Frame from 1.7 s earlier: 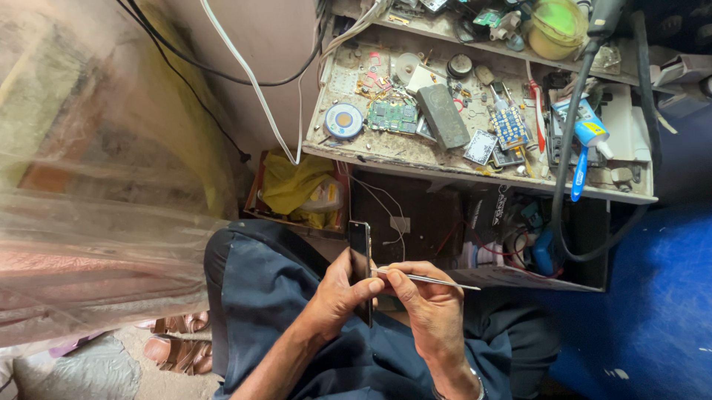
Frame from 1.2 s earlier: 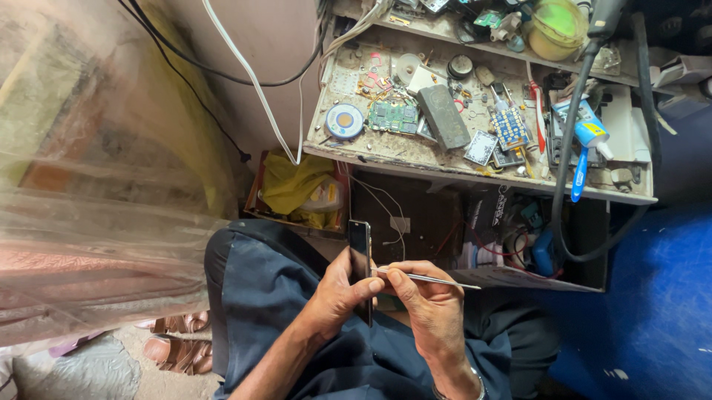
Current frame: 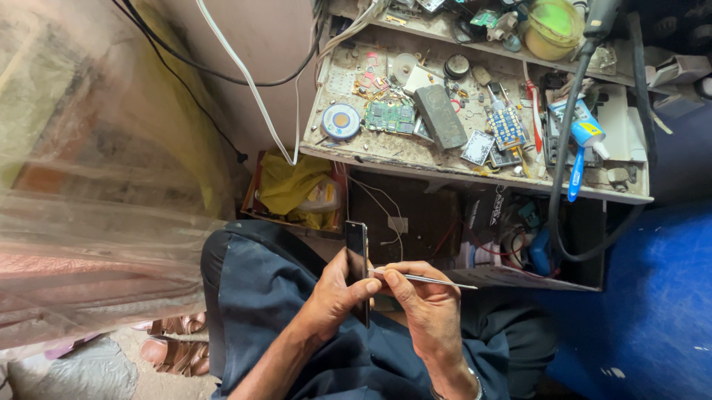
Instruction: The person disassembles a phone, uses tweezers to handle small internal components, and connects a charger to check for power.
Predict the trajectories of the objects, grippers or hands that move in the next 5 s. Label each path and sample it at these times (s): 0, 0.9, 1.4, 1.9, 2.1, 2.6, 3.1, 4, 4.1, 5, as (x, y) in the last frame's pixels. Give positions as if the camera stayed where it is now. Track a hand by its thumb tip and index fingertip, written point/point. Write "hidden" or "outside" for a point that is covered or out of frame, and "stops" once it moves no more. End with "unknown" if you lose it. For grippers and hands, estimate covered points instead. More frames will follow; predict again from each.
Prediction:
right hand: (392, 277)/(387, 268) (399, 272)/(395, 260) (401, 273)/(393, 265) (400, 273)/(393, 264) (401, 274)/(395, 263) (415, 269)/(408, 260) (413, 271)/(406, 261) (407, 271)/(401, 263) stops

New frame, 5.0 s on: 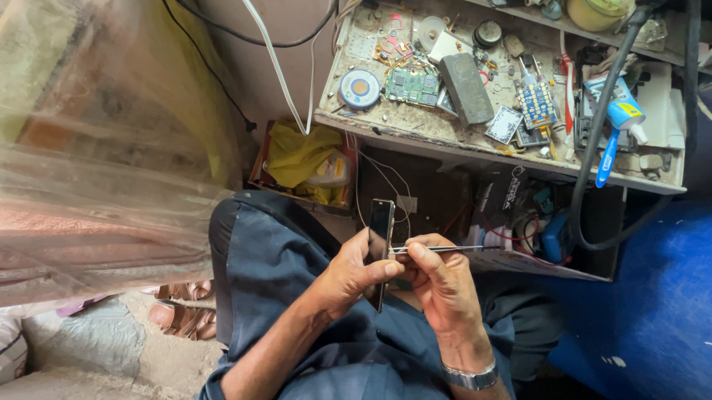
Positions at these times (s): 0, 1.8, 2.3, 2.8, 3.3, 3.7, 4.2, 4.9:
opened black smartphone: (379, 251) (381, 249) (381, 249) (381, 250) (380, 250) (366, 231) (314, 258) (246, 247)
metal tweezers: (438, 249) hidden (437, 247) (436, 247) (437, 248) (515, 199) (498, 100) (498, 100)
left hand: (396, 266)/(393, 246) (399, 267)/(396, 239) (400, 267)/(397, 236) (401, 268)/(396, 239) (399, 268)/(394, 239) (392, 255)/(380, 219) (298, 289)/(334, 253) (256, 266)/(258, 242)

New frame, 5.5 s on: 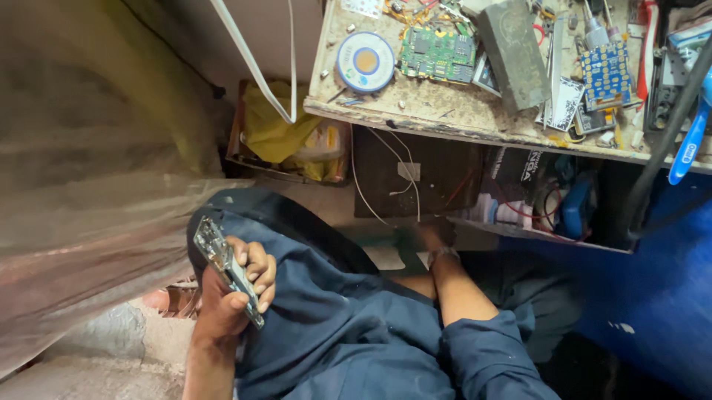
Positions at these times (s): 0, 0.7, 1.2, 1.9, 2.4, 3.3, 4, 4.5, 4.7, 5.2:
opened black smartphone: (229, 270) (238, 279) (241, 267) (289, 227) (307, 230) (260, 206) (266, 225) (290, 227) (303, 227) (320, 230)
thin white charging cable: (412, 161) (426, 190) (426, 182) (400, 308) (389, 318) (470, 163) (464, 165) stops
white charging cable with thick plug: (357, 186) (357, 186) (357, 186) (357, 186) (357, 186) (357, 186) (367, 186) (436, 201) (419, 240) (479, 373)
left hand: (244, 300)/(243, 261) (256, 306)/(247, 268) (263, 291)/(249, 262) (303, 233)/(300, 238) (300, 214)/(319, 233) (268, 210)/(277, 208) (277, 225)/(276, 223) (302, 230)/(300, 225) (317, 233)/(312, 225) (333, 235)/(333, 230)
right hand: (412, 225)/(414, 223) (441, 202)/(445, 201) (439, 199)/(441, 200) (427, 277)/(427, 253) (385, 318)/(374, 293) (481, 190)/(496, 178) (376, 226)/(378, 216) (461, 234)/(457, 214) (466, 248)/(454, 231) (474, 277)/(459, 261)

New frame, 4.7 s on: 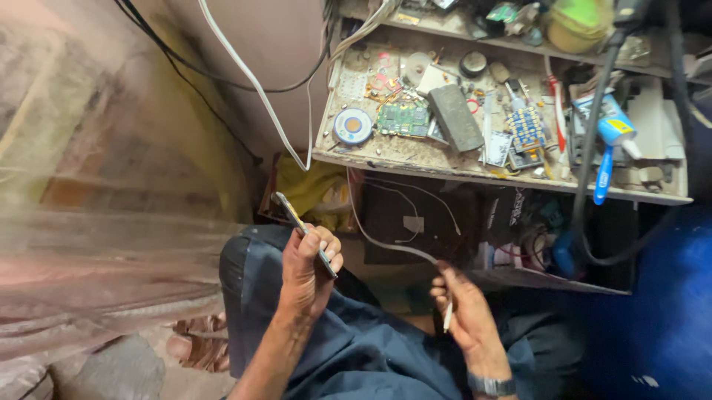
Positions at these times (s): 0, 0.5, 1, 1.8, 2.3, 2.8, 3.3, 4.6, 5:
opened black smartphone: (306, 234) (316, 233) (334, 235) (327, 230) (326, 229) (320, 234) (319, 235) (351, 257) (353, 257)
white charging cable with thick plug: (389, 246) (391, 266) (383, 298) (382, 249) (387, 248) (390, 249) (385, 249) (353, 204) (351, 207)
left hand: (315, 237)/(313, 235) (325, 235)/(327, 236) (342, 234)/(345, 243) (332, 225)/(336, 237) (329, 225)/(333, 239) (332, 226)/(330, 232) (331, 232)/(328, 237) (387, 281)/(355, 250) (387, 284)/(359, 245)
right hand: (449, 279)/(440, 266) (441, 285)/(431, 275) (416, 281)/(403, 291) (371, 295)/(375, 277) (372, 292)/(376, 278) (371, 290)/(375, 278) (365, 293)/(369, 281) (371, 300)/(379, 291) (373, 299)/(380, 290)

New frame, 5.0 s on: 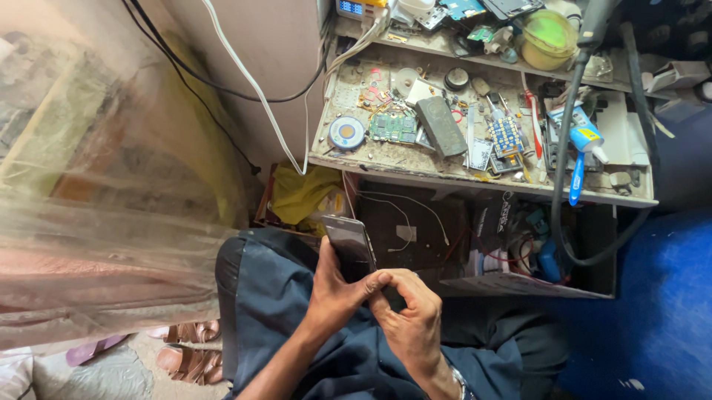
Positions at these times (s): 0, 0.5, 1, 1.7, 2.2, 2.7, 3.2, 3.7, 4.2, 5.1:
opened black smartphone: (350, 249) (326, 263) (329, 270) (347, 270) (344, 265) (343, 267) (343, 265) (357, 250) (362, 255) (363, 259)
metal tweezers: (471, 136) (471, 136) (471, 136) (471, 136) (471, 136) (471, 136) (500, 124) (490, 202) (447, 247) (415, 252)
white charging cable with thick plug: (348, 202) (350, 345) (342, 351) (353, 361) (354, 351) (351, 353) (350, 350) (358, 337) (358, 346) (357, 351)
left hand: (383, 273)/(356, 238) (320, 295)/(344, 261) (319, 307)/(350, 265) (346, 287)/(370, 259) (347, 278)/(359, 263) (350, 281)/(350, 267) (351, 278)/(351, 264) (361, 266)/(363, 251) (365, 269)/(370, 252) (366, 271)/(373, 255)
right hand: (370, 286)/(377, 277) (350, 315)/(353, 274) (345, 310)/(339, 283) (358, 304)/(352, 273) (355, 302)/(354, 266) (472, 167)/(486, 149) (503, 152)/(509, 133) (450, 215)/(451, 203) (409, 250)/(408, 240) (387, 257)/(386, 248)

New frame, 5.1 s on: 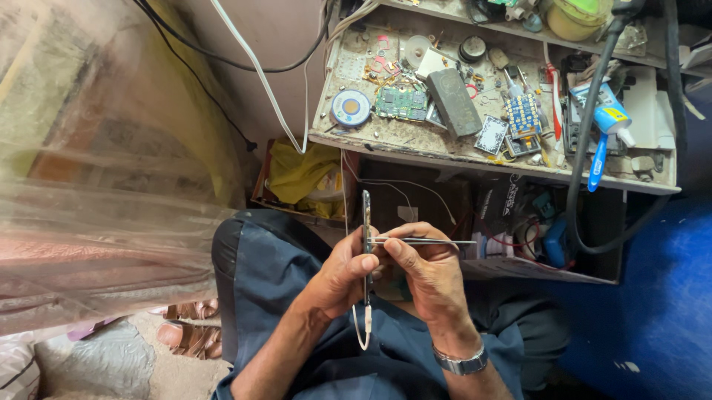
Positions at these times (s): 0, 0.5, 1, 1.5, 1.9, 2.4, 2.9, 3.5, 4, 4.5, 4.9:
opened black smartphone: (367, 247) (365, 252) (361, 255) stops
left hand: (371, 260)/(377, 242) (376, 266)/(377, 245) (377, 269)/(373, 249) (377, 271)/(371, 252) stops
right hand: (393, 245)/(392, 236) (394, 248)/(393, 241) (393, 250)/(393, 244) (393, 253)/(390, 248) stops

